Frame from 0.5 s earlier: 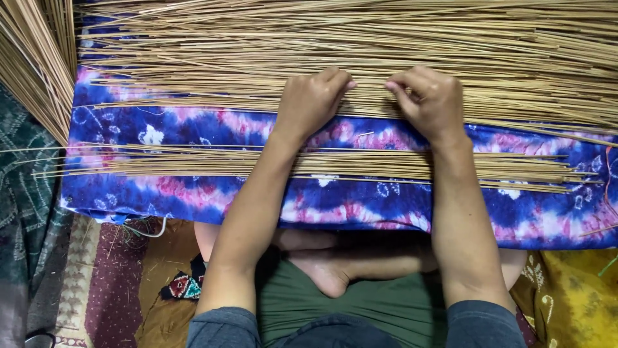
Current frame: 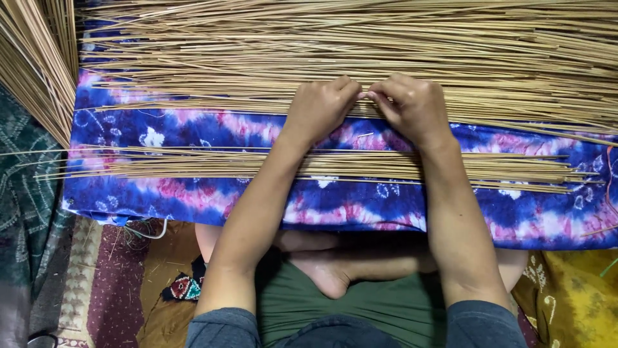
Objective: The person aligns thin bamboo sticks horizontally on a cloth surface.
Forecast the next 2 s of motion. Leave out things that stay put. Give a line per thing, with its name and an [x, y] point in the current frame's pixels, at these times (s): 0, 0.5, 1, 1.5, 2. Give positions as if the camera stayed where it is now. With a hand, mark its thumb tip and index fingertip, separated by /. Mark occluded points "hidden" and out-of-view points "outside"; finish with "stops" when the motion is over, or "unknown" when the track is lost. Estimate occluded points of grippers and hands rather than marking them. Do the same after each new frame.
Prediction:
thin bamboo stick: [367, 94] [367, 91] [369, 83] [365, 90] [365, 81]
left hand: [356, 95]/[355, 94] [352, 94]/[350, 92] [333, 82]/[339, 80] [344, 88]/[342, 89] [333, 80]/[335, 76]
right hand: [375, 94]/[373, 95] [381, 91]/[380, 92] [402, 86]/[400, 85] [380, 87]/[384, 88] [390, 78]/[389, 78]

